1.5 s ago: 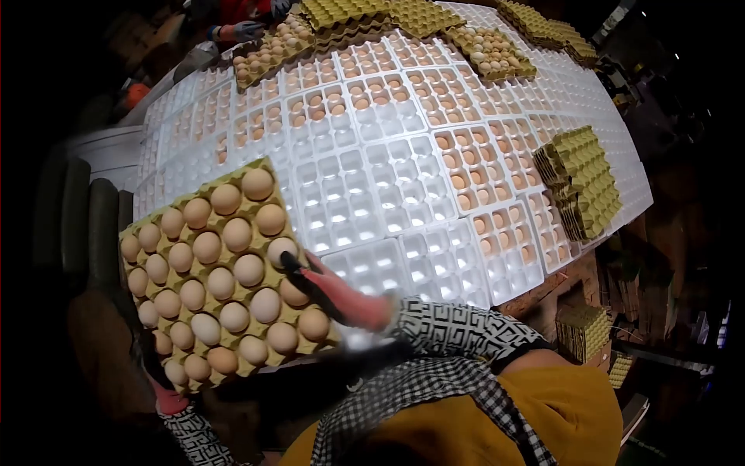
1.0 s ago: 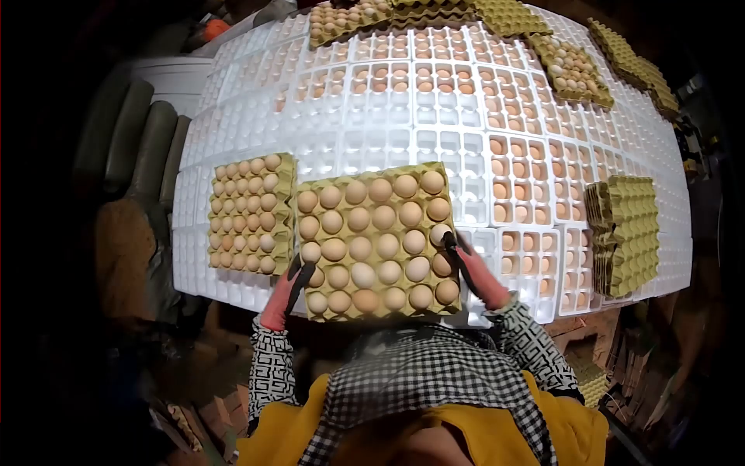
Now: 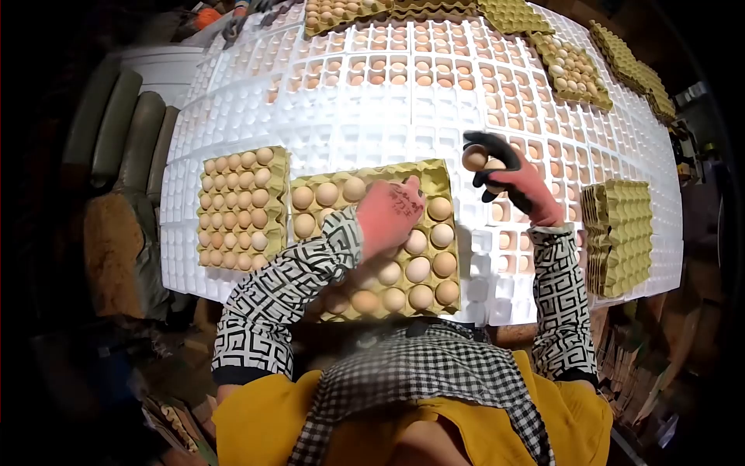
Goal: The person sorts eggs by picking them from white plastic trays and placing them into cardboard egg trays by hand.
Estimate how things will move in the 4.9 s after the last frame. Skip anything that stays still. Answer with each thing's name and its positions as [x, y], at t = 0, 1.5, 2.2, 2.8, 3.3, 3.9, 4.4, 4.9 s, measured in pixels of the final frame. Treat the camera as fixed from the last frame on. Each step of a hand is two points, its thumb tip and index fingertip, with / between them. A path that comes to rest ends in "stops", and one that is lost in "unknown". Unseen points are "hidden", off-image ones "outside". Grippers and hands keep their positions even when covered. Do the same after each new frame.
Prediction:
pale brown egg: hidden [326, 175] [397, 101] hidden hidden hidden hidden hidden
brown egg: [439, 209] [400, 200] [486, 123] hidden hidden hidden hidden hidden
left hand: [412, 228]/[408, 206] [322, 188]/[323, 162] [393, 105]/[390, 99] [417, 91]/[417, 77] [360, 244]/[363, 211] [358, 254]/[360, 228] [312, 205]/[303, 184] [313, 222]/[316, 187]
right hand: [482, 175]/[466, 152] [413, 207]/[409, 187] [483, 130]/[489, 111] [466, 126]/[470, 103] [429, 161]/[418, 148] [394, 258]/[367, 230] [433, 251]/[421, 231] [456, 235]/[444, 205]

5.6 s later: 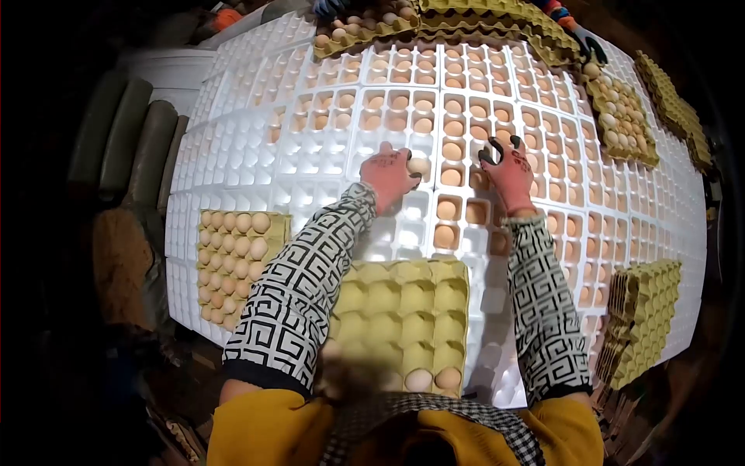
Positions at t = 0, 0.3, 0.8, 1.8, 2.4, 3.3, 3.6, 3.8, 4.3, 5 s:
pale brown egg: hidden hidden hidden [294, 355] [304, 220] hidden hidden hidden hidden hidden
pale brown egg: hidden hidden hidden [340, 370] [364, 333] hidden hidden hidden hidden hidden
cream egg: [359, 379] [359, 379] [359, 379] [359, 379] [353, 363] hidden hidden hidden hidden hidden
left hand: [418, 180]/[403, 157] [373, 116]/[369, 105] [300, 307]/[313, 269] [292, 366]/[289, 336] [294, 222]/[301, 211] [282, 211]/[289, 192] [326, 371]/[329, 338] [388, 397]/[395, 371] [382, 433]/[377, 408] [377, 415]/[381, 396]
right hand: [484, 158]/[493, 142] [410, 141]/[414, 119] [389, 367]/[378, 315] [351, 391]/[343, 346] [364, 384]/[354, 345] [368, 135]/[358, 113] [490, 314]/[487, 278] [439, 401]/[430, 370] [430, 395]/[434, 373] [477, 429]/[482, 397]

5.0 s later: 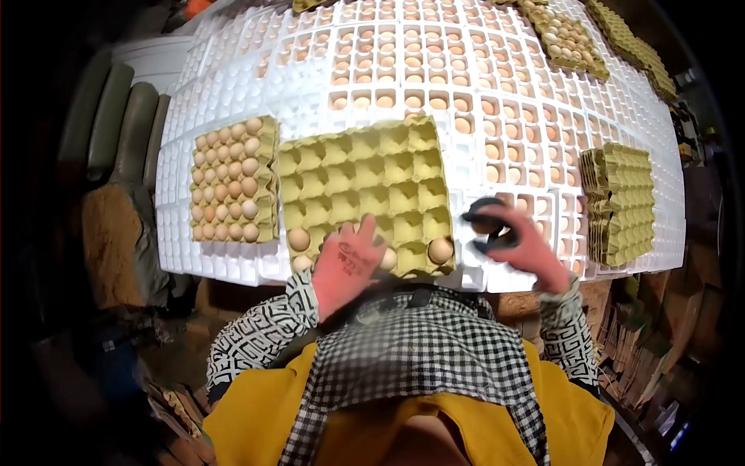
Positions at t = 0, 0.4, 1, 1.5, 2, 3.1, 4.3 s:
brown egg: [440, 249] [503, 186] hidden hidden hidden hidden hidden
pale brown egg: [385, 259] [444, 148] hidden hidden hidden hidden hidden
pale brown egg: hidden hidden hidden hidden [294, 239] [499, 218] hidden
left hand: [372, 277]/[374, 247] [432, 172]/[438, 128] [444, 126]/[452, 122] [363, 127]/[372, 115] [293, 267]/[287, 229] [503, 228]/[500, 199] [282, 234]/[261, 216]
right hand: [478, 251]/[472, 208] [493, 206]/[510, 178] [468, 173]/[470, 148] [496, 176]/[501, 155] [360, 277]/[352, 240] [518, 278]/[537, 255] [449, 241]/[448, 199]

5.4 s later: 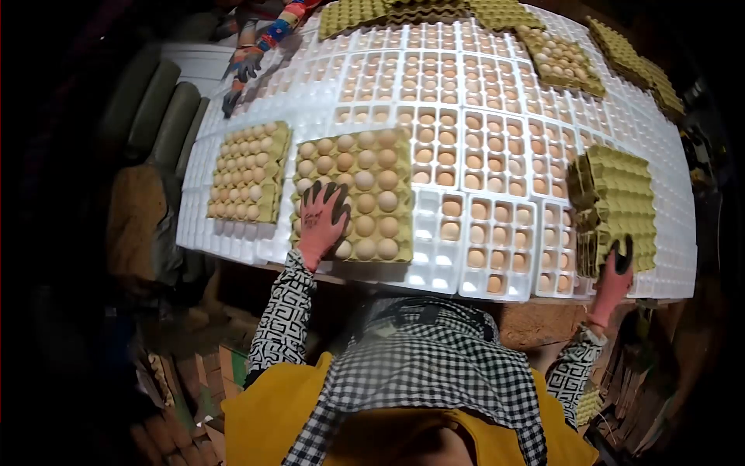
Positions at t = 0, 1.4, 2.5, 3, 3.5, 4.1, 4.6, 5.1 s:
brown egg: hidden hidden hidden hidden hidden [342, 190] [311, 177] [271, 133]
left hand: [345, 212]/[340, 187] [361, 148]/[362, 127] [431, 291]/[439, 274] [359, 273]/[359, 248] [323, 207]/[332, 189] [329, 191]/[343, 185] [305, 183]/[312, 174] [274, 135]/[276, 124]
right hand: [602, 248]/[616, 235] [407, 176]/[417, 157] [520, 276]/[517, 263] [409, 249]/[416, 217] [403, 236]/[401, 218] [417, 218]/[430, 197] [392, 151]/[380, 128] [337, 148]/[345, 132]

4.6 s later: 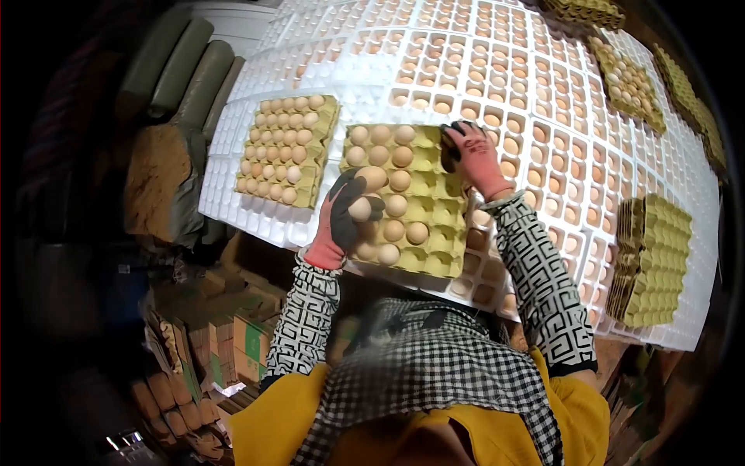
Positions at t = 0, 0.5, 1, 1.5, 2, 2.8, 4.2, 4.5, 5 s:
brown egg: [370, 178] [320, 111] hidden hidden hidden hidden hidden hidden hidden
pale brown egg: hidden hidden hidden hidden hidden hidden [344, 193] [337, 151] hidden
left hand: [363, 185]/[371, 174] [324, 115]/[326, 102] [379, 83]/[383, 70] [356, 142]/[363, 119] [347, 147]/[347, 135] [342, 61]/[337, 62] [339, 204]/[342, 181] [329, 158]/[336, 140] [341, 86]/[348, 81]
right hand: [458, 155]/[449, 127] [395, 140]/[406, 122] [393, 109]/[394, 99] [400, 168]/[408, 141] [373, 155]/[387, 126] [361, 68]/[372, 57] [411, 170]/[419, 138] [401, 164]/[412, 140] [379, 59]/[380, 55]

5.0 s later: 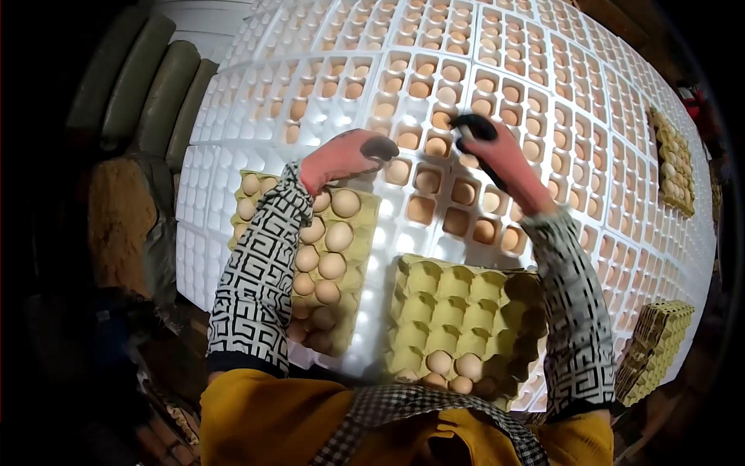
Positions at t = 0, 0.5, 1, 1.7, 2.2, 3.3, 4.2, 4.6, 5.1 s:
yellow-green cardboard egg tray: [463, 329] [463, 329] [463, 329] [463, 329] [463, 329] [463, 329] [463, 329] [464, 328] [499, 336]
brown egg: hidden hidden hidden [520, 401] [484, 400] hidden hidden hidden hidden
left hand: [383, 170]/[392, 156] [335, 284]/[348, 247] [432, 385]/[447, 364] [413, 408]/[420, 379] [397, 393]/[407, 371] [277, 96]/[282, 88] [322, 173]/[325, 171] [399, 365]/[403, 324] [445, 413]/[456, 393]
right hand: [460, 141]/[455, 126] [539, 187]/[534, 157] [464, 385]/[471, 359] [507, 423]/[518, 388] [491, 410]/[497, 384] [314, 148]/[307, 134] [593, 350]/[591, 325] [519, 384]/[533, 361] [550, 402]/[565, 368]

